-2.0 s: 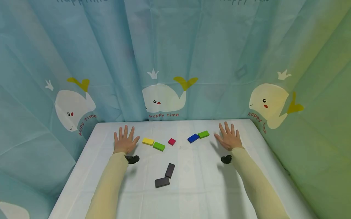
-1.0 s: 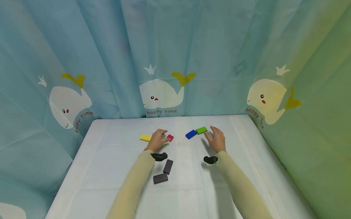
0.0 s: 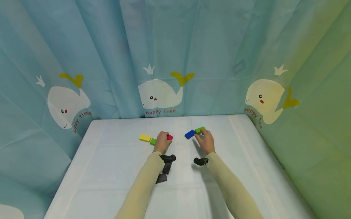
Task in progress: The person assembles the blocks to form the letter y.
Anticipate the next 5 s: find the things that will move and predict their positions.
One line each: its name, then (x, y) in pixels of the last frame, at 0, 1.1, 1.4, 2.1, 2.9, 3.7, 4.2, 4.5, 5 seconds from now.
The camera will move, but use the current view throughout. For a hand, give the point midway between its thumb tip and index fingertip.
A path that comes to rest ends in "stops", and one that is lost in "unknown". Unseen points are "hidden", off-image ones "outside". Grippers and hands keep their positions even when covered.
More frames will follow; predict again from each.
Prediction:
small red block: (169, 137) (178, 136) (179, 137) (181, 138) (186, 139) (193, 144) stops
blue block: (190, 134) (190, 133) (190, 133) (190, 134) (201, 133) (206, 134) (204, 134) (201, 136) (202, 136)
left hand: (177, 138) (185, 136) (187, 136) (189, 138) (194, 139) (200, 143) stops
right hand: (204, 132) (199, 133) (198, 133) (196, 135) (208, 133) (214, 134) (212, 134) (210, 136) (208, 135)

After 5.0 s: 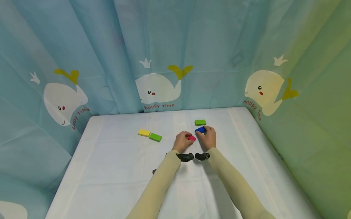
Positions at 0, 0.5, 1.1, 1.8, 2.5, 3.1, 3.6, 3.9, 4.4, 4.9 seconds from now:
right hand: (207, 129) (206, 132) (204, 133) (204, 133) (206, 131) (212, 123) (208, 121) (207, 122) stops

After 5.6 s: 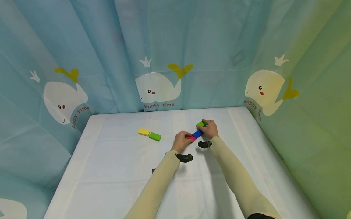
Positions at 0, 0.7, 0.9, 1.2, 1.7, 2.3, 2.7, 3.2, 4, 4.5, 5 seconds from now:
green block: (202, 124) (208, 122) (209, 122) (209, 126) (208, 126) (206, 127) stops
left hand: (199, 138) (199, 138) (199, 138) (199, 138) (199, 138) (199, 138) (199, 138) (199, 138) (199, 137) (199, 137) (179, 132)
right hand: (207, 123) (213, 122) (215, 122) (215, 125) (214, 126) (212, 127) (211, 128) unknown

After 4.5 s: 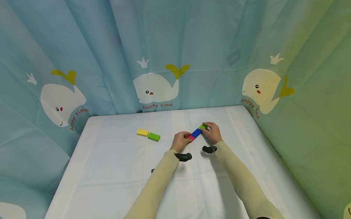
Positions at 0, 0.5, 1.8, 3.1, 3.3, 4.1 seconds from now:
green block: (154, 137) (154, 137) (157, 136) (176, 126) (176, 131) (182, 131)
left hand: (198, 137) (178, 132) (166, 136) (184, 127) (185, 130) (189, 131)
right hand: (209, 126) (205, 129) (199, 135) stops

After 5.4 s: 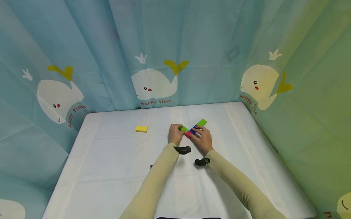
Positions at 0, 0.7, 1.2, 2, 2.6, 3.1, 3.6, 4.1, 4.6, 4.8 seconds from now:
yellow block: (141, 129) (141, 129) (141, 129) (141, 129) (146, 128) (151, 127) (153, 124) (158, 122) (165, 119) (169, 122)
left hand: (191, 129) (190, 129) (183, 123) (147, 125) (155, 126) (159, 126) (163, 123) (167, 120) (175, 119) (176, 121)

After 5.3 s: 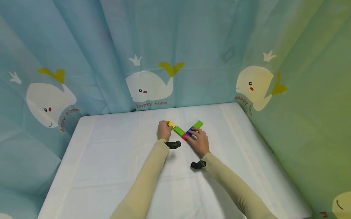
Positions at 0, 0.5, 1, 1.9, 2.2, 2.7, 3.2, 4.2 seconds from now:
dark brown block: (161, 158) (161, 158) (161, 158) (161, 158) (161, 158) (161, 158) (160, 152) (173, 145)
left hand: (177, 124) (178, 124) (178, 124) (169, 140) (165, 154) (169, 158) (169, 151) (181, 144)

